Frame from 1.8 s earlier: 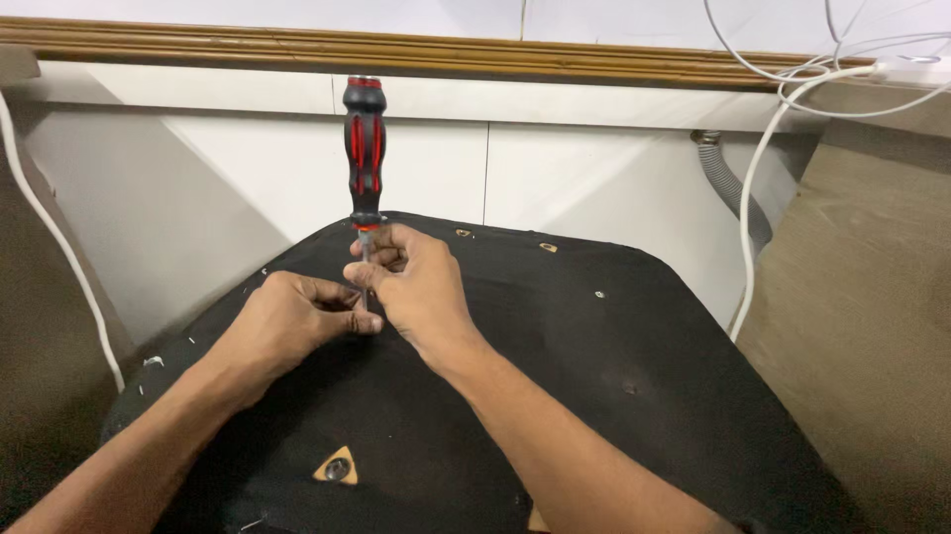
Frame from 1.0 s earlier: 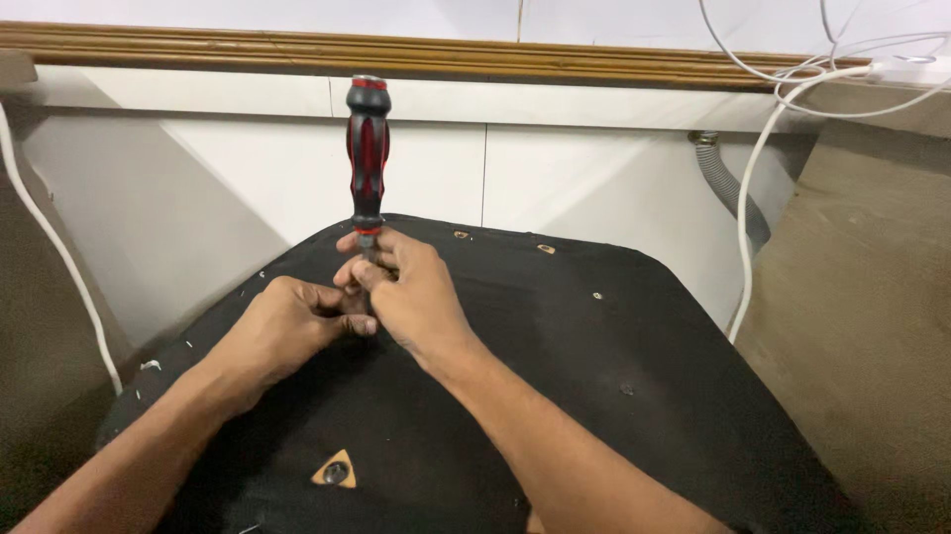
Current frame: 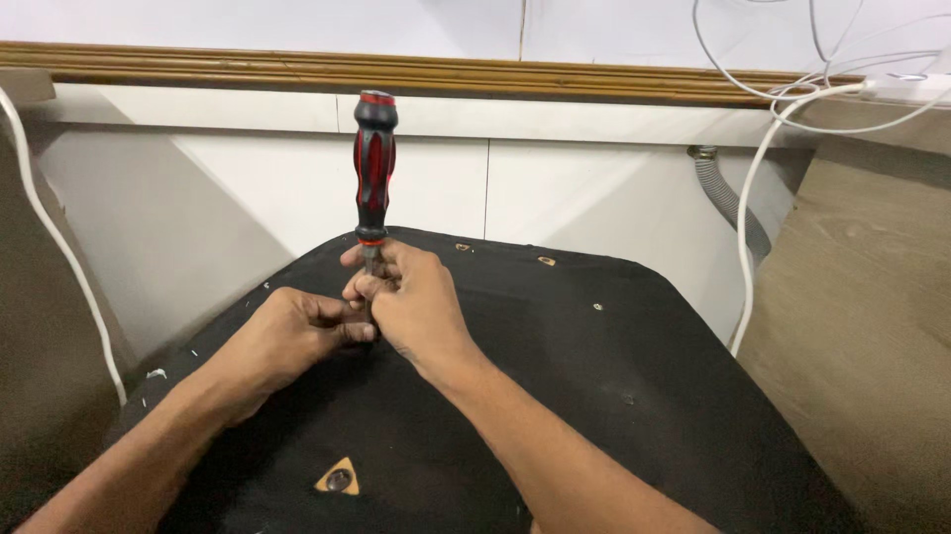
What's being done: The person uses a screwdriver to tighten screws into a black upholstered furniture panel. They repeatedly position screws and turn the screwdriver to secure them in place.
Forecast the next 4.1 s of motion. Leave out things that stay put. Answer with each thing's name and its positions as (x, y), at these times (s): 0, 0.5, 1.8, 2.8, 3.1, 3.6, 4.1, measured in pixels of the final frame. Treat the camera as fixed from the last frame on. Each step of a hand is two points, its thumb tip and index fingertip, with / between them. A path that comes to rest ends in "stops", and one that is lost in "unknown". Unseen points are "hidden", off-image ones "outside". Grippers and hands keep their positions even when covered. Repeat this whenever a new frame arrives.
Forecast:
red and black screwdriver: (373, 202) (381, 202) (354, 200) (354, 200) (338, 200) (349, 198) (334, 197)
right hand: (359, 280)/(347, 265) (365, 272)/(348, 263) (342, 282)/(345, 285) (350, 269)/(339, 278) (346, 278)/(348, 280) stops

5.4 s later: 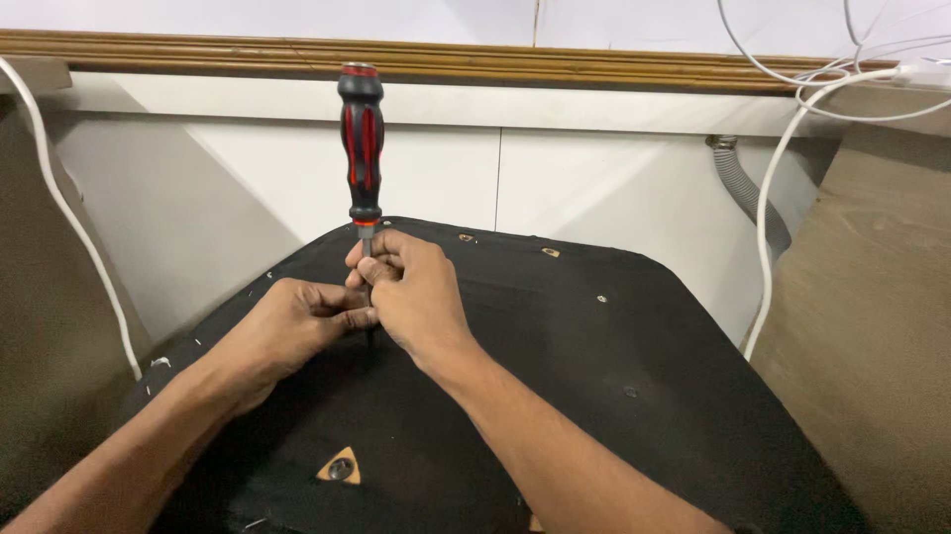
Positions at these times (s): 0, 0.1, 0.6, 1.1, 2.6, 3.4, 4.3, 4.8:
red and black screwdriver: (364, 178) (367, 180) (378, 182) (361, 180) (394, 185) (384, 179) (366, 177) (347, 187)
right hand: (358, 260)/(347, 264) (354, 259)/(349, 266) (362, 260)/(348, 263) (357, 264)/(341, 264) (361, 255)/(364, 247) (361, 256)/(367, 247) (353, 260)/(348, 251) (367, 265)/(342, 257)

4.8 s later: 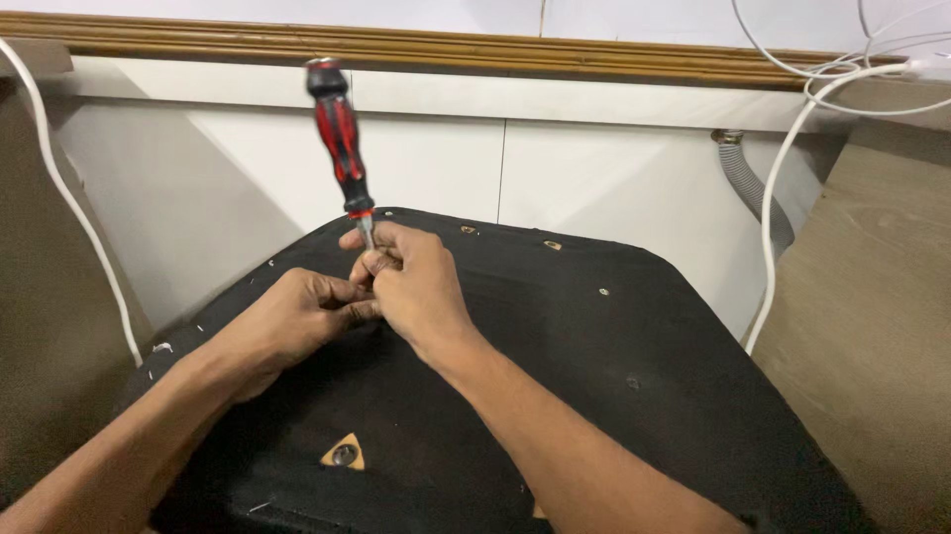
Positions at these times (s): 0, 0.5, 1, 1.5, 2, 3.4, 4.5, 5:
red and black screwdriver: (351, 175) (359, 226) (372, 274) (351, 283) stops
dark metal screw: (377, 323) (370, 336) (362, 349) (362, 349) (356, 361) (385, 348) stops
left hand: (380, 309)/(381, 325) (401, 340)/(389, 328) (340, 265)/(364, 259) (337, 282)/(338, 244) (336, 279)/(340, 247) (343, 308)/(347, 305) (369, 334)/(370, 325) (376, 333)/(363, 333)
right hand: (369, 255)/(344, 246) (401, 278)/(377, 280) (418, 294)/(408, 294) (367, 325)/(381, 272) (346, 347)/(355, 344) (368, 305)/(368, 301) (347, 307)/(366, 309) (350, 314)/(374, 317)

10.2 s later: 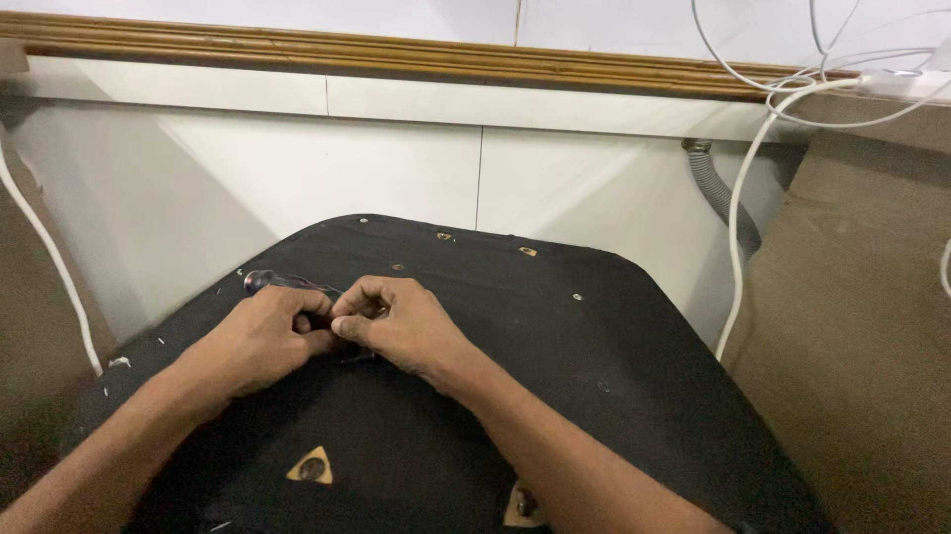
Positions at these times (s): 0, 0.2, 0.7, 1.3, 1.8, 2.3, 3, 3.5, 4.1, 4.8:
left hand: (340, 342)/(326, 339) (351, 341)/(340, 333) (350, 342)/(330, 343) (338, 341)/(328, 338) (338, 342)/(330, 344) (351, 339)/(334, 336) (338, 345)/(330, 341) (339, 343)/(333, 337) (340, 341)/(338, 338) (342, 345)/(346, 332)
right hand: (329, 323)/(336, 317) (329, 327)/(356, 324) (323, 327)/(345, 320) (330, 323)/(331, 318) (331, 327)/(335, 320) (334, 330)/(350, 326) (330, 330)/(343, 324) (323, 330)/(342, 317) (332, 332)/(358, 329) (332, 334)/(360, 332)

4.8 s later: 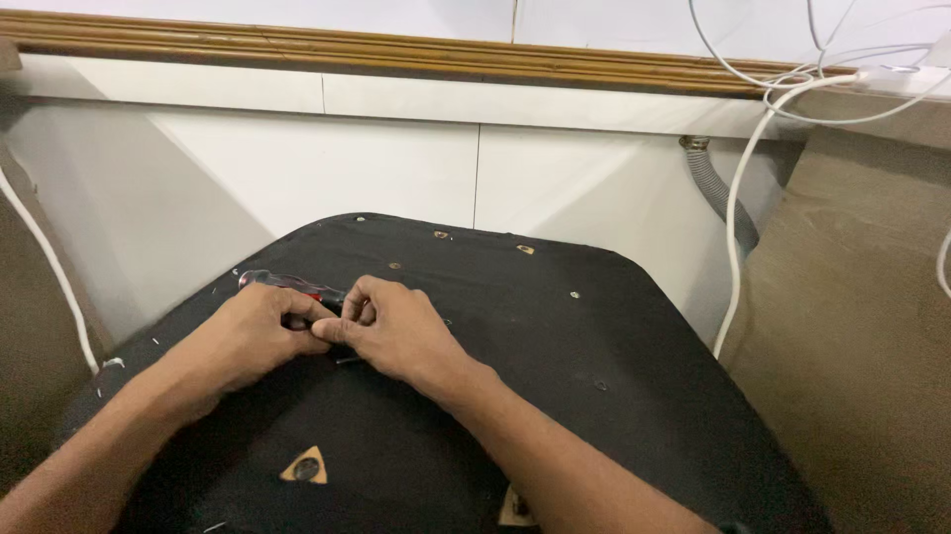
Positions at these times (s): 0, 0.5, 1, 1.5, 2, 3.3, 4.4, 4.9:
left hand: (339, 345)/(344, 333) (336, 342)/(327, 343) (340, 342)/(324, 350) (336, 342)/(326, 346) stops
right hand: (329, 334)/(357, 332) (323, 332)/(342, 313) (327, 328)/(338, 324) (323, 328)/(343, 329) (332, 333)/(355, 332) (329, 331)/(354, 335) (324, 329)/(339, 329) (343, 317)/(360, 321)

